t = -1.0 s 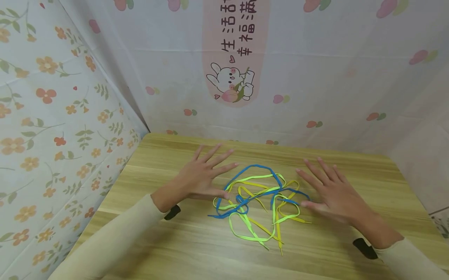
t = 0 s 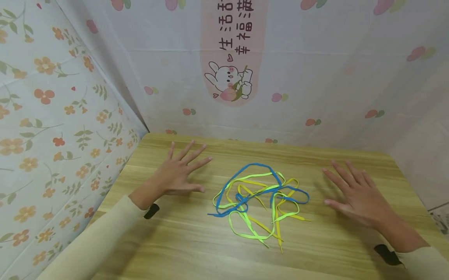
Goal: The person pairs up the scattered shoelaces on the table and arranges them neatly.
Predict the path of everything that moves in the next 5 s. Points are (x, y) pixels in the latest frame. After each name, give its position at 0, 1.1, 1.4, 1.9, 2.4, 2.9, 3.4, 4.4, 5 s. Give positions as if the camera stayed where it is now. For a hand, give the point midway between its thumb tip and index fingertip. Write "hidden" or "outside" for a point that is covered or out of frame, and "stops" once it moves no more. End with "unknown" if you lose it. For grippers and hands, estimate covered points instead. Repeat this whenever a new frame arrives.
left hand: (210, 173) (218, 178) (229, 178) (242, 192) (248, 200) (249, 200) (248, 201) (247, 198) (243, 196)
right hand: (328, 185) (318, 190) (306, 193) (287, 199) (274, 202) stops

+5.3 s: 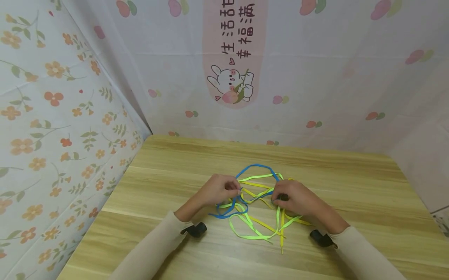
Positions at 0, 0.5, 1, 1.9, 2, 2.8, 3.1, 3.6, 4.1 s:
blue shoelace: (255, 165) (255, 165) (255, 166) (256, 172) (257, 172) (262, 174) (263, 175) (266, 172) (268, 166)
left hand: (242, 194) (237, 184) (228, 173) (211, 159) (209, 158) (197, 152) (193, 152) (189, 151) (188, 152)
right hand: (276, 203) (289, 182) (302, 174) (327, 169) (330, 169) (348, 168) (353, 167) (361, 167) (368, 168)

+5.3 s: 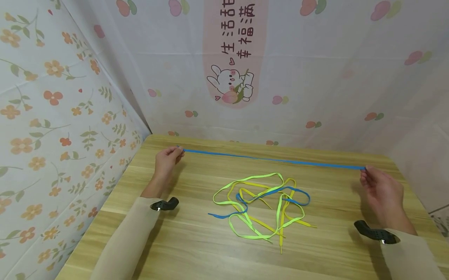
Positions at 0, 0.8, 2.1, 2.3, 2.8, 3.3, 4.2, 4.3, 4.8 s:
left hand: (184, 148) (189, 143) (194, 141) (195, 141) (198, 141) (196, 146) stops
right hand: (371, 167) (368, 162) (352, 153) (350, 154) (346, 156) (344, 159) (345, 161) stops

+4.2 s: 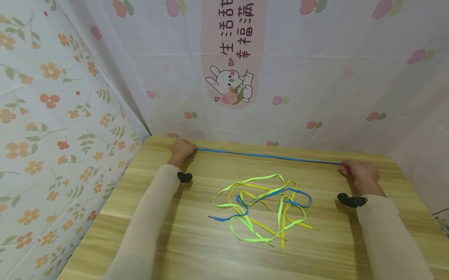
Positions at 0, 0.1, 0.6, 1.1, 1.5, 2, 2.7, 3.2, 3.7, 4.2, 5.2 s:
left hand: (195, 149) (195, 149) (195, 148) (199, 148) (218, 162) (224, 194) (214, 217) (213, 218) (212, 218) (213, 215) (203, 203)
right hand: (346, 162) (347, 162) (347, 164) (346, 163) (336, 171) (316, 188) (294, 202) (288, 204) (289, 206) (295, 204) (335, 194)

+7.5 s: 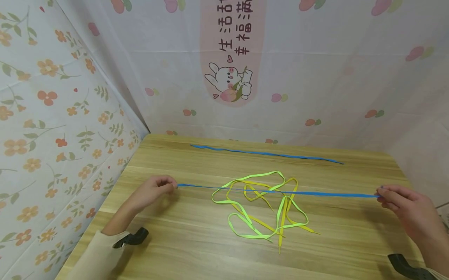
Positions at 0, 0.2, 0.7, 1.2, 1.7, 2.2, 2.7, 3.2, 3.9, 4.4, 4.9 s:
blue shoelace: (272, 191) (271, 190) (273, 185) (273, 184) (272, 180) (272, 175) (271, 169) (269, 163) (269, 159) stops
left hand: (177, 188) (177, 185) (180, 182) (180, 178) (182, 172) (184, 166) (184, 161) (185, 156) (188, 152) (191, 152) (192, 152)
right hand: (382, 191) (384, 191) (389, 191) (386, 189) (381, 185) (376, 181) (373, 177) (367, 171) (359, 165) (355, 162) (351, 161)

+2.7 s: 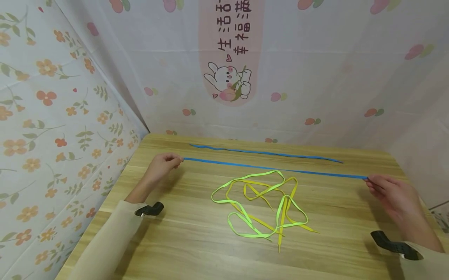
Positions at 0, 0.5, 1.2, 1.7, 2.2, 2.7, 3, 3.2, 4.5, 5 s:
blue shoelace: (270, 169) (269, 162) (268, 159) stops
left hand: (183, 161) (185, 155) (188, 152) (190, 151) (192, 151) (193, 150) (194, 150) (195, 150) (193, 151) (190, 152)
right hand: (372, 176) (366, 170) (359, 164) (355, 161) (350, 161) (350, 160) (348, 160) (347, 161) (347, 165) (350, 167)

